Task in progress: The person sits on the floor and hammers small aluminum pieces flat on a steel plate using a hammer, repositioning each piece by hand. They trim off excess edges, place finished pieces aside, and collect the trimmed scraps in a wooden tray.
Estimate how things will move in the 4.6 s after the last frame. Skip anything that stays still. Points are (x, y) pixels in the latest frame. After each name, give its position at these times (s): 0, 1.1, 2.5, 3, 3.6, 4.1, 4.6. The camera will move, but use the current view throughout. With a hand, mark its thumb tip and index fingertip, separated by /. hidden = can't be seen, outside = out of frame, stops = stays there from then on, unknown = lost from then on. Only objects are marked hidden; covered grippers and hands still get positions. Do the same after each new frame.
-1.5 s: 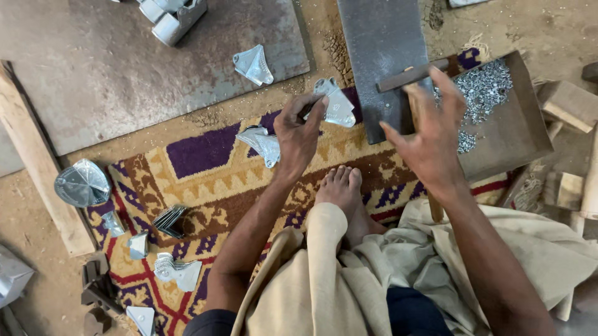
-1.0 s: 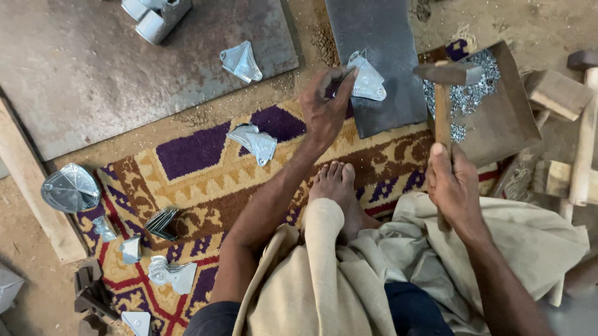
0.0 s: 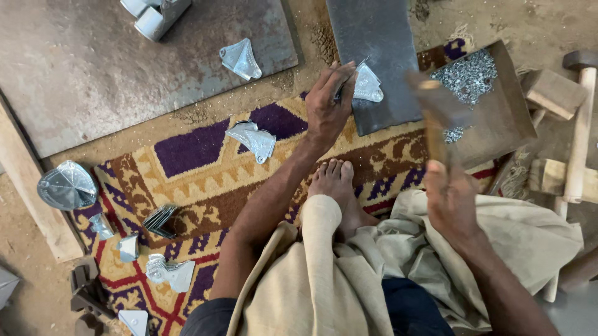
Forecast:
wooden-handled metal hammer: (436, 138) (410, 136) (416, 122) (421, 118) (414, 116) stops
shiny triangular metal corner piece: (365, 83) (356, 74) (350, 101) (360, 103) (356, 103) (346, 125) (338, 100)
left hand: (355, 77)/(355, 69) (342, 73)/(337, 68) (340, 98)/(339, 97) (354, 100)/(338, 86) (353, 102)/(345, 94) (341, 114)/(346, 94) (327, 97)/(324, 87)
right hand: (431, 163)/(424, 166) (411, 154)/(406, 177) (450, 126)/(455, 126) (428, 168)/(428, 187) (417, 150)/(410, 174) (451, 118)/(449, 116) (465, 111)/(507, 91)

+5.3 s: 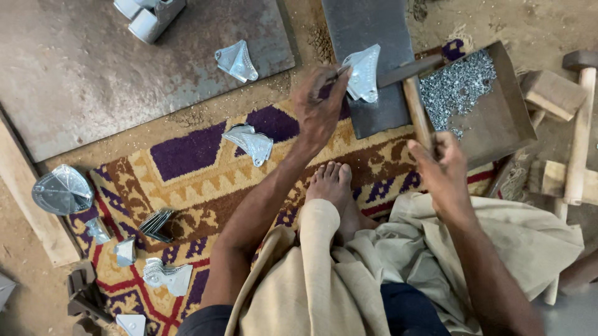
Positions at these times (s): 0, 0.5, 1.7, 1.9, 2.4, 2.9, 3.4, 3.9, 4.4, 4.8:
wooden-handled metal hammer: (420, 117) (430, 138) (418, 133) (415, 133) (408, 120) stops
shiny triangular metal corner piece: (362, 74) (368, 81) (366, 74) (348, 69) (231, 56) stops
shiny triangular metal corner piece: (252, 145) (252, 145) (252, 145) (252, 145) (252, 145) (253, 142) (257, 140) (259, 140) (294, 144) (306, 126)
left hand: (348, 73)/(345, 68) (355, 80)/(352, 73) (353, 77)/(353, 64) (333, 73)/(326, 61) (223, 55)/(199, 54) (274, 144)/(243, 126) (276, 139)/(250, 120) (274, 135)/(252, 126) (278, 141)/(269, 137) (279, 116)/(263, 104)
right hand: (410, 143)/(422, 141) (435, 164)/(423, 184) (420, 157)/(428, 170) (416, 157)/(413, 180) (425, 127)/(406, 149) (451, 126)/(450, 126) (455, 134)/(471, 118) (454, 135)/(476, 118) (455, 125)/(488, 100) (369, 118)/(401, 66)

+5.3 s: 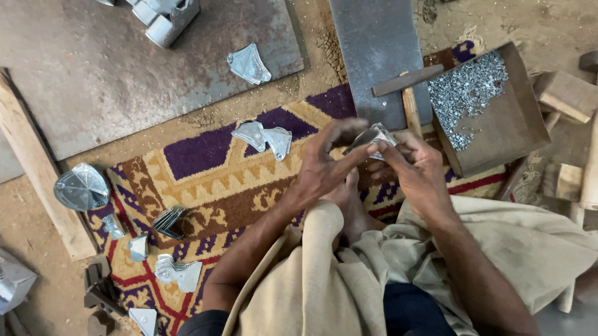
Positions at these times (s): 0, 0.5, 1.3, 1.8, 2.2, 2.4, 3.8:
wooden-handled metal hammer: (414, 123) (428, 127) (449, 142) (419, 142) (431, 135) (517, 139) (425, 124)
shiny triangular metal corner piece: (373, 140) (363, 79) (375, 88) (374, 88) (371, 84) (371, 83) (344, 100)
left hand: (364, 146)/(356, 122) (349, 74)/(347, 67) (364, 82)/(364, 75) (362, 81)/(363, 74) (359, 81)/(359, 67) (359, 82)/(361, 64) (331, 90)/(326, 77)
right hand: (383, 147)/(377, 142) (417, 153)/(422, 162) (449, 171)/(436, 188) (421, 166)/(427, 173) (424, 164)/(423, 171) (479, 173)/(459, 173) (476, 115)/(474, 112)

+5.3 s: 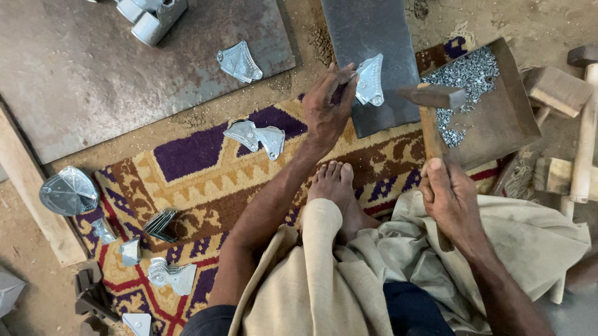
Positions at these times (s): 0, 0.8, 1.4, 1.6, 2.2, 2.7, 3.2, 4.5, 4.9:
wooden-handled metal hammer: (433, 137) (465, 127) (404, 119) (405, 115) (403, 131) (403, 131) (403, 131) (428, 151) (422, 141)
shiny triangular metal corner piece: (369, 80) (366, 75) (286, 57) (240, 58) (243, 64) stops
shiny triangular metal corner piece: (271, 141) (271, 141) (271, 141) (271, 141) (277, 144) (277, 116) (309, 101) (358, 95) (359, 95)
left hand: (356, 80)/(351, 78) (349, 76)/(345, 68) (274, 63)/(265, 62) (234, 55)/(225, 59) (285, 148)/(287, 137) (284, 112)/(268, 98) (295, 101)/(295, 97) (350, 86)/(347, 83) (348, 88)/(345, 74)
right hand: (437, 166)/(425, 183) (448, 164)/(440, 172) (408, 137)/(400, 159) (410, 132)/(401, 155) (460, 117)/(458, 112) (465, 122)/(468, 122) (396, 119)/(400, 111) (427, 171)/(416, 176) (402, 169)/(410, 179)

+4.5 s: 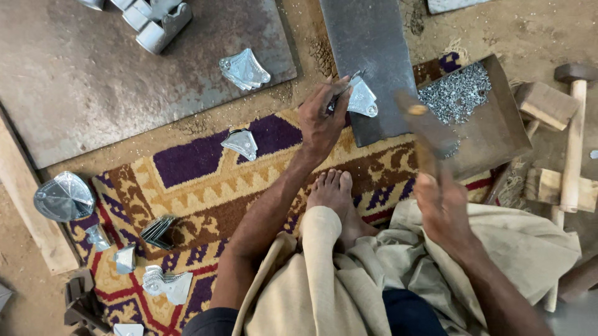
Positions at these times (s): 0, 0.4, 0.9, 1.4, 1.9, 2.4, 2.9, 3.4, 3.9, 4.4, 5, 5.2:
wooden-handled metal hammer: (428, 154) (422, 144) (409, 148) (408, 134) (408, 134) (408, 134) (433, 142) (430, 155) (421, 150) (406, 140) (400, 131) (404, 133)
shiny triangular metal corner piece: (360, 97) (361, 97) (361, 96) (314, 96) (325, 99) (330, 91) (359, 91) (362, 95) (362, 94) (357, 87) (240, 69) (240, 70)
left hand: (350, 90)/(348, 86) (349, 91)/(346, 77) (346, 90)/(344, 79) (308, 93)/(297, 77) (315, 98)/(313, 95) (319, 94)/(316, 86) (347, 89)/(344, 79) (350, 94)/(348, 81) (349, 93)/(349, 79) (346, 86)/(345, 74) (232, 65)/(207, 62) (232, 71)/(193, 63)
right hand: (427, 173)/(416, 179) (402, 172)/(410, 182) (413, 170)/(410, 174) (458, 81)/(464, 78) (460, 102)/(464, 100) (374, 124)/(386, 108) (428, 166)/(427, 182) (431, 178)/(422, 185) (408, 171)/(412, 179) (409, 162)/(409, 166) (400, 143)/(392, 163) (425, 137)/(419, 143)

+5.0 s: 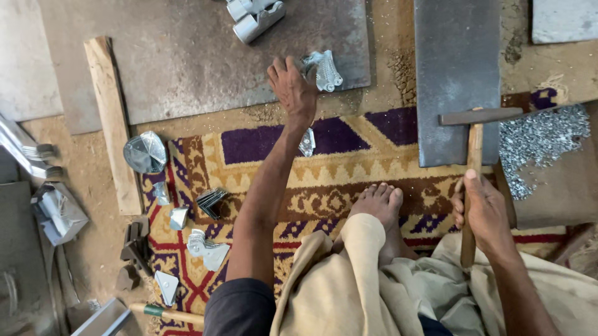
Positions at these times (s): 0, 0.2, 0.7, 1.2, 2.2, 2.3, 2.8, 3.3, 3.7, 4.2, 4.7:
wooden-handled metal hammer: (474, 161) (477, 165) (477, 165) (477, 165) (489, 166) (511, 172) (510, 184) (504, 180) (513, 184) (496, 178) (480, 173)
shiny triangular metal corner piece: (306, 142) (306, 142) (304, 137) (308, 141) (433, 111) (442, 112) (449, 121) stops
left hand: (316, 65)/(295, 59) (316, 71)/(283, 58) (320, 128)/(284, 113) (327, 144)/(297, 124) (418, 103)/(418, 96) (431, 104)/(427, 100) (436, 110)/(437, 101) (435, 116)/(442, 101) stops
right hand: (472, 175)/(457, 193) (503, 174)/(492, 178) (525, 172)/(522, 173) (542, 182)/(543, 185) (473, 191)/(480, 195) (494, 195)/(488, 204) (511, 216)/(492, 232) (503, 206)/(495, 214) (511, 202)/(494, 223) (499, 194)/(492, 184) (492, 195)/(478, 211)

